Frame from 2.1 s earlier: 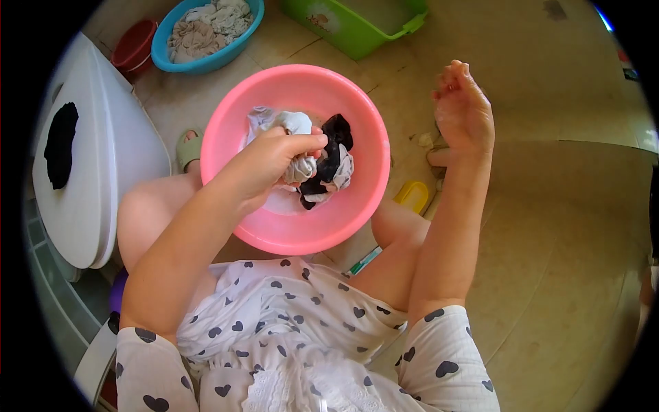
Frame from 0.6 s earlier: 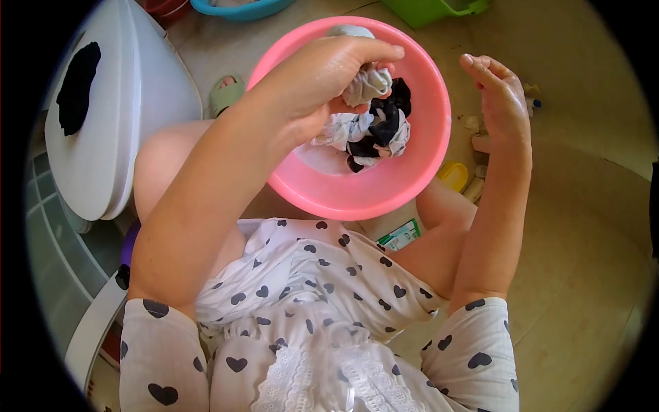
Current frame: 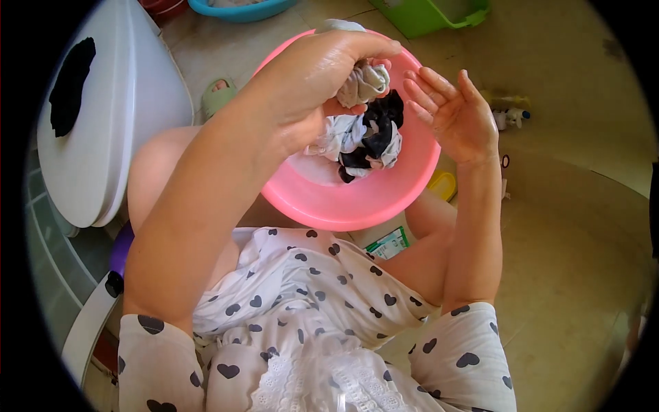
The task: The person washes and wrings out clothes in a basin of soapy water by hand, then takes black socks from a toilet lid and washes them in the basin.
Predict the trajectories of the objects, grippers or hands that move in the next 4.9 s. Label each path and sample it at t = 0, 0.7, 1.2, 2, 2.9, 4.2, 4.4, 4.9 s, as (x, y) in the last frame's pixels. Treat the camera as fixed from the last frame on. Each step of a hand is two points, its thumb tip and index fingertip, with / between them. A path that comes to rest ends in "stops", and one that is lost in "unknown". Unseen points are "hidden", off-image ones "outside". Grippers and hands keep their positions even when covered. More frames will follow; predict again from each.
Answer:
bunched light grey socks: (358, 70) (363, 74) (362, 79) (365, 77) (370, 81) (342, 127) (332, 122) (318, 118)
left hand: (396, 44)/(393, 55) (398, 51)/(397, 57) (395, 52)/(392, 61) (389, 39)/(385, 43) (393, 42)/(391, 45) (359, 132)/(362, 126) (361, 121)/(358, 116) (349, 99)/(338, 96)
right hand: (467, 71)/(422, 69) (474, 71)/(473, 105) (384, 111)/(380, 104) (315, 170)/(342, 141) unknown

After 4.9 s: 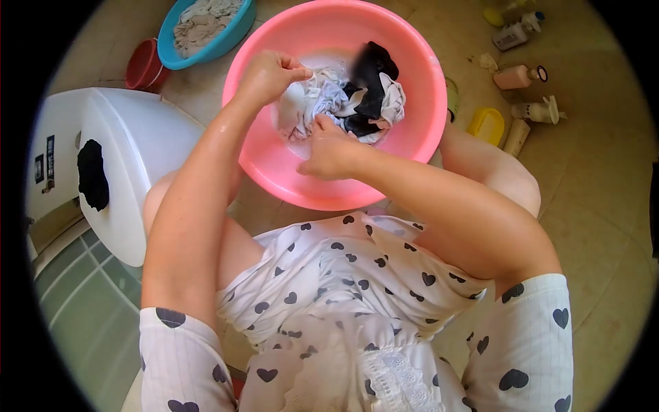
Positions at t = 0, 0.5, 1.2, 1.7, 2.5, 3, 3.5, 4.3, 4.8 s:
left hand: (307, 75)/(298, 78) (315, 54)/(316, 63) outside/(239, 4) outside outside outside outside outside outside
right hand: (300, 172)/(320, 125) (324, 188)/(325, 161) (326, 174)/(313, 132) (274, 14)/outside outside outside outside outside outside

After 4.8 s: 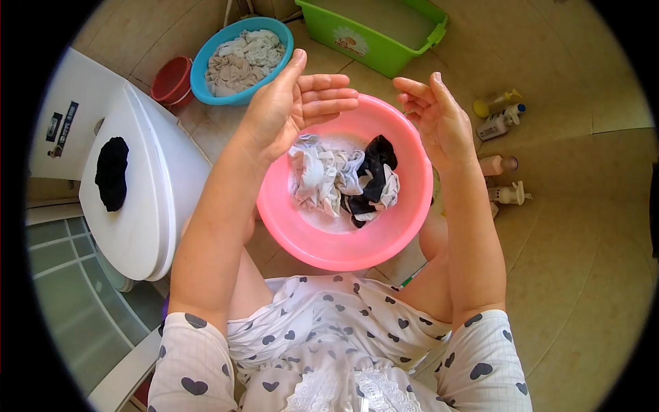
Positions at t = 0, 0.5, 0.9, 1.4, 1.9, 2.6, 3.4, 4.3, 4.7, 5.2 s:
left hand: (300, 52)/(343, 80) (294, 47)/(353, 73) (291, 40)/(358, 72) (279, 32)/(354, 54) (329, 59)/(349, 60) (354, 95)/(352, 93) (308, 53)/(336, 67) (338, 79)/(337, 69) (334, 79)/(329, 67) (335, 79)/(326, 59)
right hand: (437, 75)/(396, 83) (434, 77)/(393, 84) (429, 76)/(390, 84) (428, 74)/(380, 83) (424, 75)/(369, 88) (419, 79)/(348, 102) (427, 76)/(355, 95) (419, 77)/(352, 99) (420, 77)/(352, 99) (432, 75)/(370, 84)

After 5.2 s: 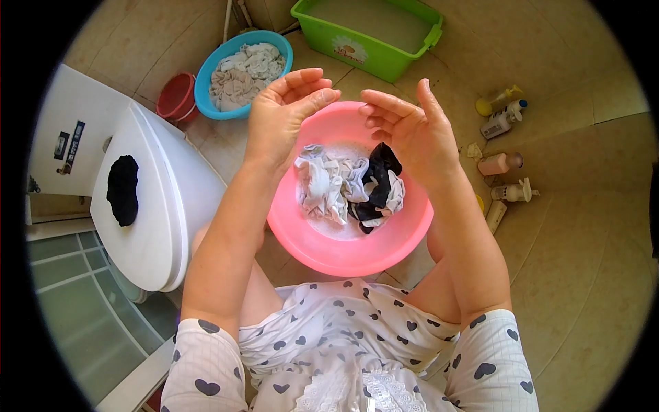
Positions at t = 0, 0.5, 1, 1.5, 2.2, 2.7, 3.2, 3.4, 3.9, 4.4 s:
left hand: (330, 94)/(320, 74) (328, 93)/(319, 71) (324, 89)/(314, 69) (336, 95)/(323, 74) (337, 95)/(326, 74) (298, 78)/(285, 61) (276, 73)/(272, 68) (337, 110)/(341, 97) (359, 124)/(363, 114) (343, 113)/(337, 105)
right hand: (423, 81)/(364, 96) (423, 88)/(412, 91) (462, 83)/(452, 81) (380, 115)/(386, 107) (358, 111)/(365, 110) (378, 107)/(383, 107) (391, 117)/(396, 117) (385, 120)/(387, 121) (375, 123)/(376, 124) (376, 122)/(372, 106)

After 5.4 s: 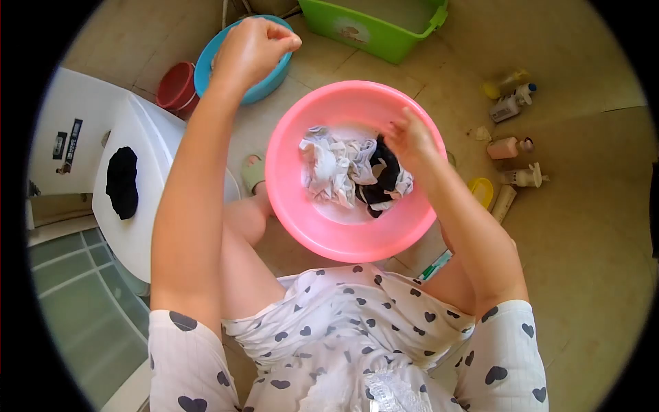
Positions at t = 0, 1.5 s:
left hand: (291, 46)/(285, 44) (327, 54)/(337, 65)
right hand: (406, 106)/(392, 119) (343, 13)/(341, 44)

